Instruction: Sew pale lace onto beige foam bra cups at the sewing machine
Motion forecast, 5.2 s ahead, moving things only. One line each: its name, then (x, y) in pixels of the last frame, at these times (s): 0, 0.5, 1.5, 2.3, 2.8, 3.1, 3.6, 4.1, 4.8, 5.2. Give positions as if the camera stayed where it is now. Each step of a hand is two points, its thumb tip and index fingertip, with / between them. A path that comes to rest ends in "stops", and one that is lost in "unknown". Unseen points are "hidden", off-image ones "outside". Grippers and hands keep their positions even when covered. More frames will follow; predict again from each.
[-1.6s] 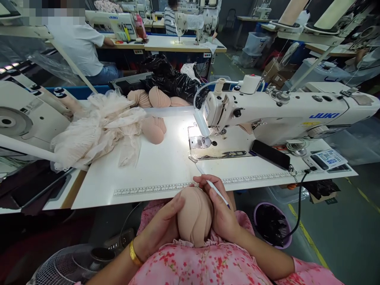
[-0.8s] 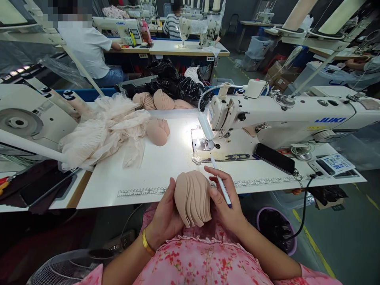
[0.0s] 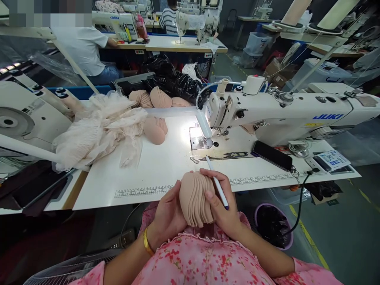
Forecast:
stack of beige foam bra cups: (197, 198) (193, 194) (178, 194) (181, 194) (181, 194) (182, 195) (182, 195) (183, 194) stops
white marking pen: (217, 184) (218, 181) (226, 178) (225, 180) (225, 180) (223, 181) (223, 183) (224, 184) (220, 185) (221, 186)
left hand: (181, 179)/(194, 174) (174, 176)/(193, 173) (163, 191)/(168, 180) (166, 192)/(170, 183) (167, 191)/(172, 183) (167, 192)/(180, 179) (167, 190)/(176, 182) (171, 189)/(182, 183) (173, 188)/(186, 182) (174, 188)/(188, 182)
right hand: (210, 188)/(209, 172) (207, 192)/(211, 168) (224, 172)/(219, 178) (223, 174)/(219, 180) (223, 175)/(218, 181) (222, 176)/(216, 182) (221, 178)/(215, 184) (222, 179)/(215, 184) (219, 183)/(211, 186) (217, 184)/(210, 187)

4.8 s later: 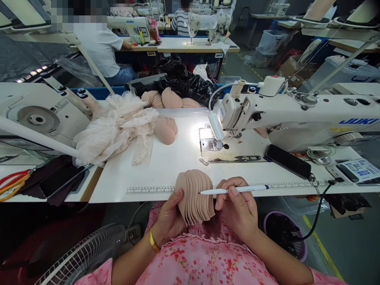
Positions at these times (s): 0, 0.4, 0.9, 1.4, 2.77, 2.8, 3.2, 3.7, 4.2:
stack of beige foam bra cups: (195, 196) (195, 195) (195, 196) (195, 196) (197, 197) (197, 196) (201, 188) (195, 182) (189, 194)
white marking pen: (234, 189) (234, 190) (234, 192) (230, 195) (235, 199) (238, 195) (224, 179) (224, 183) (240, 173)
left hand: (183, 188)/(195, 183) (184, 188)/(197, 183) (184, 187)/(201, 185) (186, 188)/(202, 184) (190, 190)/(197, 178) (191, 192)/(195, 175) (203, 205)/(183, 158) (178, 179)/(185, 164) (177, 195)/(182, 171)
right hand: (232, 187)/(224, 190) (230, 187)/(223, 190) (228, 190)/(221, 192) (225, 193)/(218, 194) (228, 196)/(219, 190) (228, 192)/(219, 184) (204, 191)/(210, 171) (207, 193)/(217, 170) (236, 168)/(231, 177)

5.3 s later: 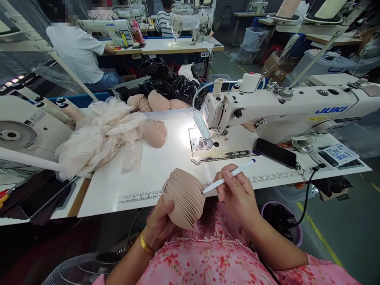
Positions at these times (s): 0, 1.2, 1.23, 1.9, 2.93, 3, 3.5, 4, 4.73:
white marking pen: (229, 176) (229, 180) (229, 180) (230, 183) (225, 186) (226, 186) (224, 186) (222, 189) (221, 184)
left hand: (173, 201)/(181, 175) (175, 199)/(181, 174) (175, 199)/(181, 174) (177, 197)/(182, 173) (178, 197)/(182, 173) (178, 196)/(181, 173) (178, 196)/(182, 175) (177, 195)/(184, 178) (178, 191)/(181, 174)
right hand: (225, 171)/(221, 181) (224, 177)/(219, 186) (223, 177)/(219, 185) (223, 181)/(219, 189) (219, 185)/(214, 191) (219, 185)/(214, 191) (218, 185)/(213, 193) (216, 188)/(211, 195) (216, 182)/(212, 191)

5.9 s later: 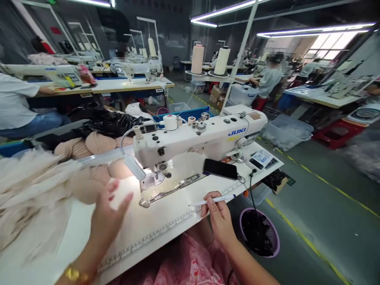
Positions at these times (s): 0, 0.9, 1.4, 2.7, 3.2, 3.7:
white marking pen: (208, 201) (235, 181) (232, 183) hidden hidden hidden
right hand: (208, 196)/(204, 201) (231, 177)/(225, 179) (233, 178)/(226, 182) (221, 178)/(221, 170) unknown

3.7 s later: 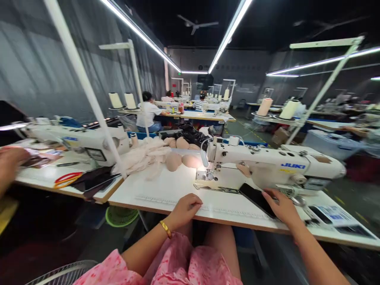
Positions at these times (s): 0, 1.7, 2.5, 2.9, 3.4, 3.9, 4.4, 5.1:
black thread snips: hidden hidden (191, 194) (229, 192) (234, 196) stops
pale lace piece: hidden (147, 144) (180, 203) (188, 186) (185, 175) (179, 198) (177, 195) (184, 192)
left hand: (200, 205)/(203, 207) (144, 135)/(144, 134) (189, 196)/(195, 180) (169, 173)/(176, 166) (185, 176)/(190, 177) (178, 198)/(181, 190) (176, 183)/(180, 183) (185, 196)/(185, 189)

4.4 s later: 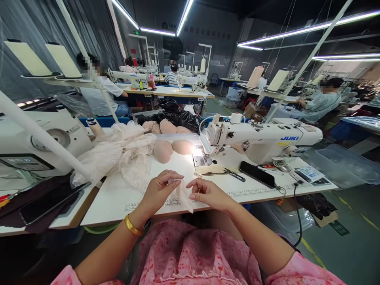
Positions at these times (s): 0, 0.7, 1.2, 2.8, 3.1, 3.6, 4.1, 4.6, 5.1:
pale lace piece: (185, 196) (195, 191) (196, 187) (191, 191) (188, 184) (193, 175) (198, 181) (202, 188) (195, 175)
single beige foam bra cup: hidden hidden hidden hidden hidden (183, 145) (193, 166) (202, 179) (193, 171)
left hand: (179, 180)/(182, 178) (196, 194)/(190, 183) (193, 177)/(186, 182) (184, 184)/(178, 181) (177, 155)/(176, 150) (182, 143)/(185, 144) (197, 163)/(189, 162) (207, 185)/(206, 179) (188, 175)/(188, 179)
right hand: (190, 195)/(188, 188) (201, 188)/(205, 186) (199, 189)/(195, 179) (205, 183)/(203, 182) (201, 171)/(202, 176) (205, 164)/(203, 169) (208, 163)/(204, 169) (210, 177)/(206, 178) (202, 171)/(199, 177)

